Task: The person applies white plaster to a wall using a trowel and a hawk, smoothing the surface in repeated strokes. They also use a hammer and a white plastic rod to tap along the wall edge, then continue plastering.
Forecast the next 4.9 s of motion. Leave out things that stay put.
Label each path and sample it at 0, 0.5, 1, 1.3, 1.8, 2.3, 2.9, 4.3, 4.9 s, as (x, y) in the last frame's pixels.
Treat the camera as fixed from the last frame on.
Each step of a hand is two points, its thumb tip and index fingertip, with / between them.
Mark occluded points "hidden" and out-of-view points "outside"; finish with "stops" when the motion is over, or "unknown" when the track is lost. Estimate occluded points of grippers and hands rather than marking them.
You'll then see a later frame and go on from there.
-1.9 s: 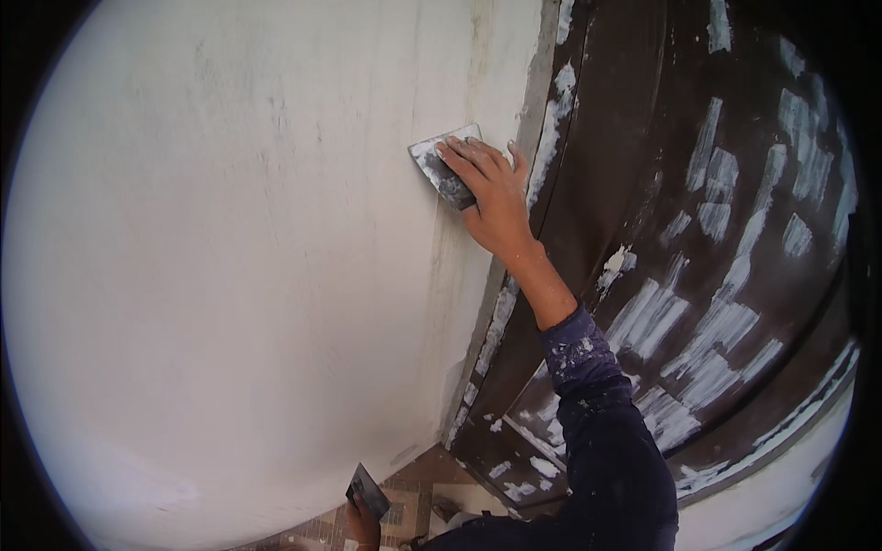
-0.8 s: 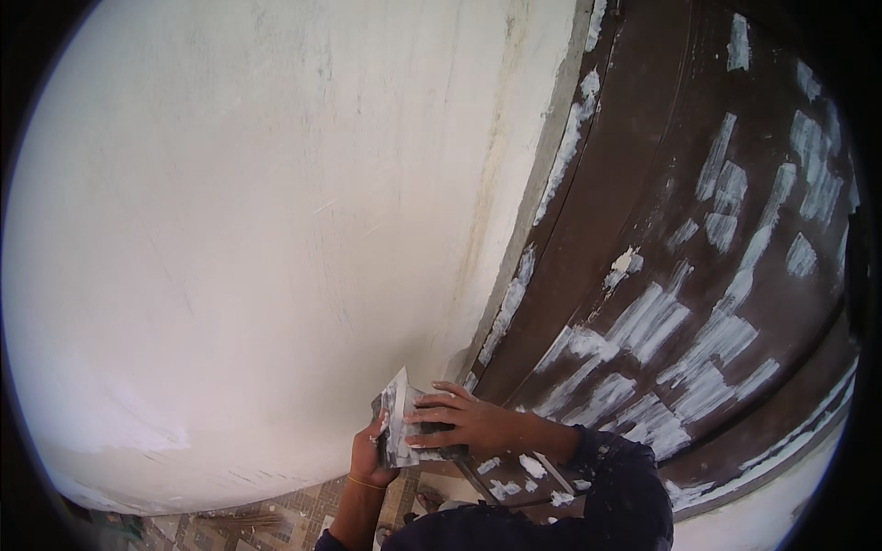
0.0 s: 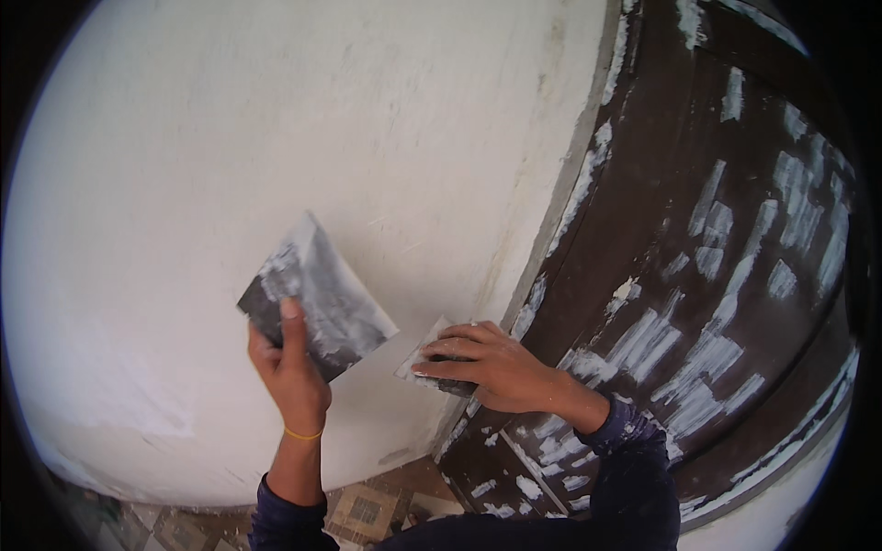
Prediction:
small metal putty scraper: (441, 358) outside outside (471, 166) (431, 355) (435, 420) outside (427, 413) (559, 70)
wide metal plastering blade: (316, 299) (378, 436) (356, 454) (353, 470) (337, 492) (396, 426) (354, 449) (379, 461) (356, 445)
left hand: (290, 311)/(289, 298) (364, 438)/(359, 426) (344, 457)/(342, 448) (337, 464)/(336, 457) (318, 488)/(320, 484) (374, 423)/(388, 413) (342, 465)/(352, 458) (367, 451)/(379, 449) (338, 434)/(353, 439)
right hand: (475, 369)/(419, 355) outside (536, 13)/outside (494, 204)/(463, 153) (438, 362)/(420, 352) (441, 435)/(408, 430) outside (434, 433)/(410, 413) (574, 93)/(559, 56)

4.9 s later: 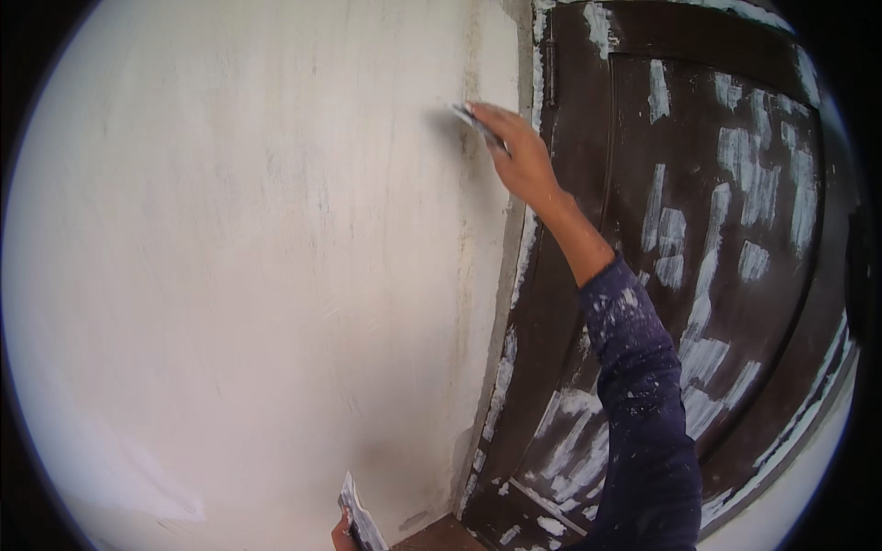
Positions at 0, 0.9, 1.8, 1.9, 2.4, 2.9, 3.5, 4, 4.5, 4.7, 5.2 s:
small metal putty scraper: (477, 125) (429, 285) (441, 481) (451, 498) (457, 463) (485, 248) (470, 8) (470, 186) (454, 359) (448, 404) (438, 504)
wide metal plastering blade: (361, 517) (370, 545) (422, 499) (430, 493) (403, 459) (404, 477) hidden hidden outside outside (403, 511)
left hand: (342, 508)/(358, 511) (354, 543)/(362, 536) (405, 496)/(417, 489) (413, 486)/(428, 479) (390, 474)/(395, 457) (395, 488)/(400, 479) (374, 526)/(375, 524) (359, 548)/(357, 548) outside outside (387, 507)/(400, 501)
right hand: (497, 144)/(474, 111) (464, 308)/(422, 278) (453, 496)/(434, 482) (460, 509)/(436, 507) (479, 456)/(461, 453) (494, 256)/(476, 249) (487, 22)/(474, 4) (491, 216)/(471, 173) (468, 384)/(451, 347) (453, 421)/(441, 395) (445, 515)/(419, 503)

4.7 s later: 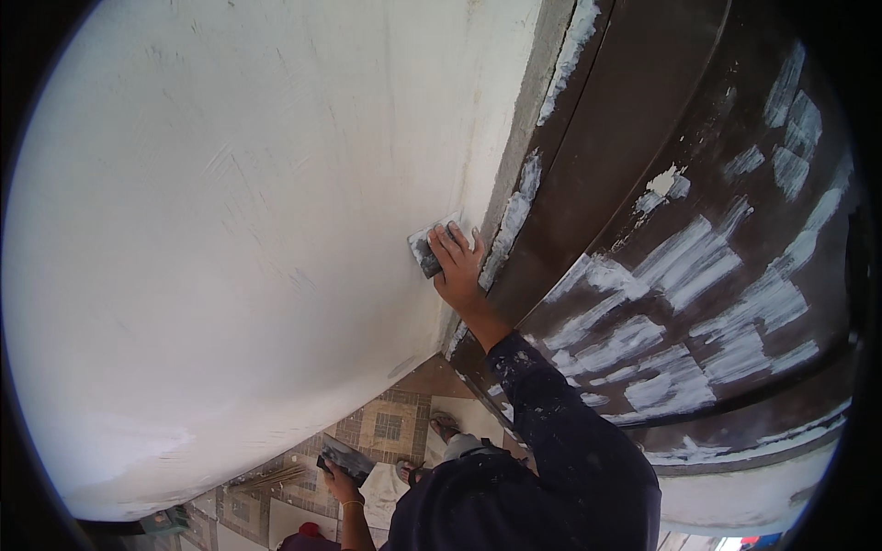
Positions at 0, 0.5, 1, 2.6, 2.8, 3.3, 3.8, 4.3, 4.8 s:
small metal putty scraper: (437, 247) (424, 394) (479, 342) outside (465, 76) (436, 247) (417, 387) (454, 372) (531, 143)
wide metal plastering blade: (346, 461) (385, 394) (380, 361) hidden hidden (353, 481) (375, 405) (385, 379) (385, 399)
left hand: (325, 460)/(328, 457) (366, 390)/(381, 380) (369, 381)/(372, 361) (350, 426)/(348, 424) (349, 451)/(347, 450) (339, 475)/(340, 476) (356, 401)/(373, 392) (370, 395)/(377, 374) (379, 418)/(379, 401)
right hand: (443, 267)/(429, 235) (433, 404)/(401, 400) (489, 351)/(472, 338) outside (492, 120)/(469, 52) (449, 267)/(437, 231) (425, 395)/(395, 386) (460, 372)/(448, 367) (542, 174)/(509, 133)

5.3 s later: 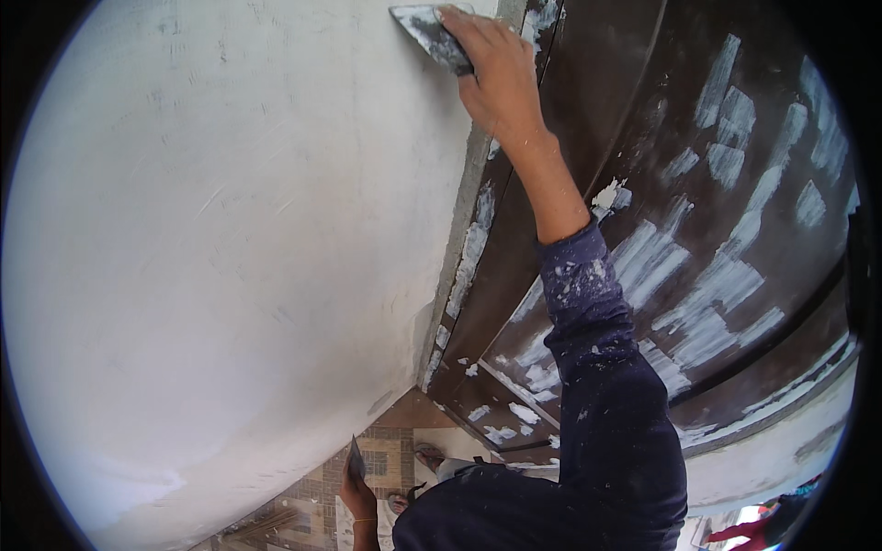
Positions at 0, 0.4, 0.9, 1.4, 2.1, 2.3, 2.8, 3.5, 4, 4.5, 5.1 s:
small metal putty scraper: (438, 37) (418, 225) (400, 317) (401, 400) hidden hidden (442, 119) (403, 332) (410, 357) hidden (411, 87)
wide metal plastering blade: (356, 461) (339, 478) (336, 491) (361, 408) (350, 443) (347, 451) (341, 471) (350, 484) (341, 438) (331, 431) (322, 485)
left hand: (353, 469)/(348, 456) (336, 487)/(329, 478) (326, 495)/(326, 494) (342, 406)/(358, 393) (322, 431)/(328, 420) (320, 439)/(328, 428) (321, 470)/(329, 457) (331, 483)/(341, 472) (319, 431)/(335, 419) (321, 453)/(338, 449) (305, 485)/(311, 473)
right hand: (480, 75)/(446, 15) (436, 254)/(421, 208) (405, 334)/(403, 302) (417, 401)/(377, 411) unknown

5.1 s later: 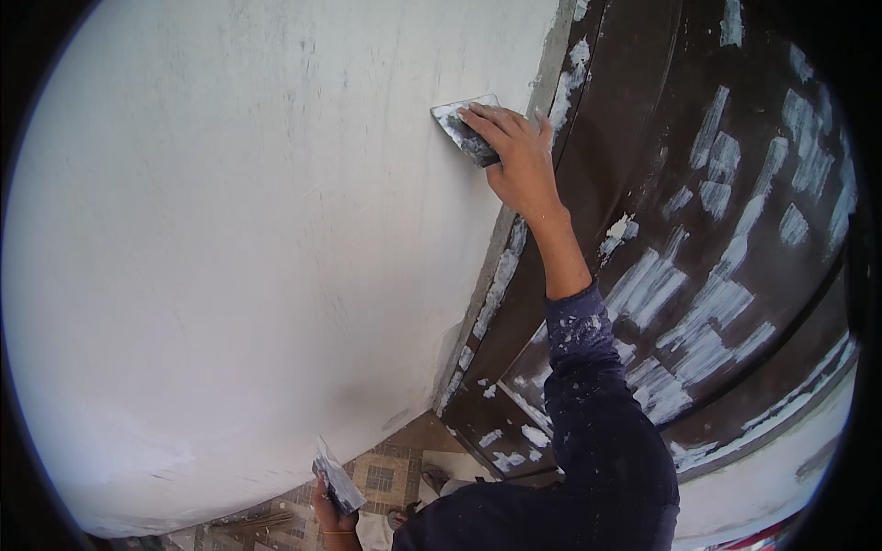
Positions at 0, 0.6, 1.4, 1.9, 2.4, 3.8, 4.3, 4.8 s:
small metal putty scraper: (469, 129) (416, 338) outside outside (419, 272) (276, 491) (271, 546) outside
wide metal plastering blade: (336, 478) (349, 488) (328, 441) (336, 489) (325, 507) (282, 537) outside outside
left hand: (319, 475)/(327, 465) (332, 483)/(342, 476) (315, 444)/(328, 434) (320, 487)/(328, 477) (310, 509)/(314, 498) (266, 547)/(267, 531) outside outside
right hand: (506, 163)/(468, 115) (429, 355)/(414, 325) outside outside (438, 291)/(407, 265) (297, 497)/(260, 486) outside outside

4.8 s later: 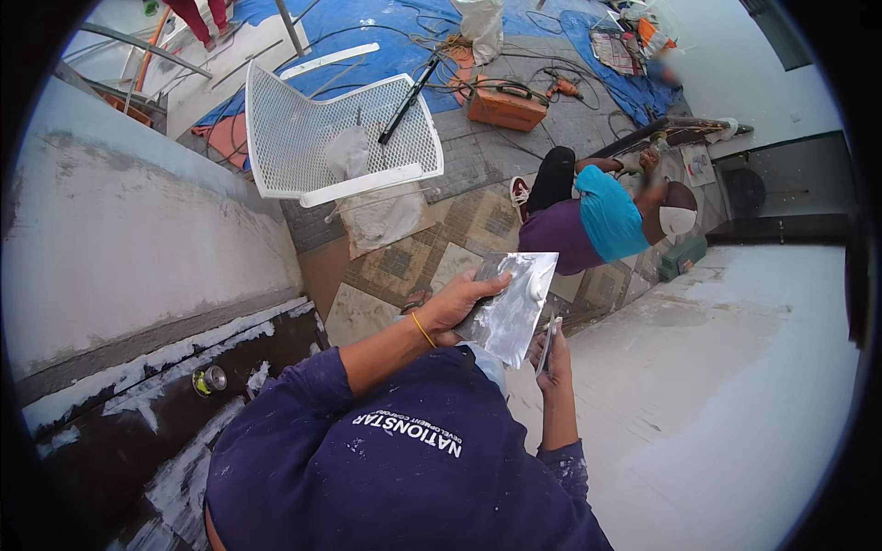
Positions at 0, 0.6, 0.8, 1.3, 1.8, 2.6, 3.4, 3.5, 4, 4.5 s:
small metal putty scraper: (546, 346) (442, 239) (427, 209) (406, 239) (387, 238) (390, 220) (403, 225) (404, 223) (393, 215) (399, 223)
wide metal plastering blade: (506, 306) (371, 302) (373, 301) (371, 296) (375, 295) (376, 294) (377, 287) (380, 280) (374, 263) (377, 281)
left hand: (508, 279)/(512, 282) (360, 301)/(365, 295) (362, 302)/(366, 297) (360, 299)/(363, 294) (361, 297)/(366, 293) (362, 294)/(366, 292) (365, 287)/(368, 285) (367, 280)/(370, 281) (362, 264)/(365, 264) (365, 283)/(367, 281)
right hand: (551, 321)/(540, 317) (448, 242)/(440, 235) (430, 214)/(426, 207) (410, 239)/(404, 234) (395, 238)/(387, 238) (395, 221)/(389, 220) (409, 223)/(403, 223) (412, 222)/(405, 222) (402, 215)/(391, 212) (403, 221)/(396, 219)

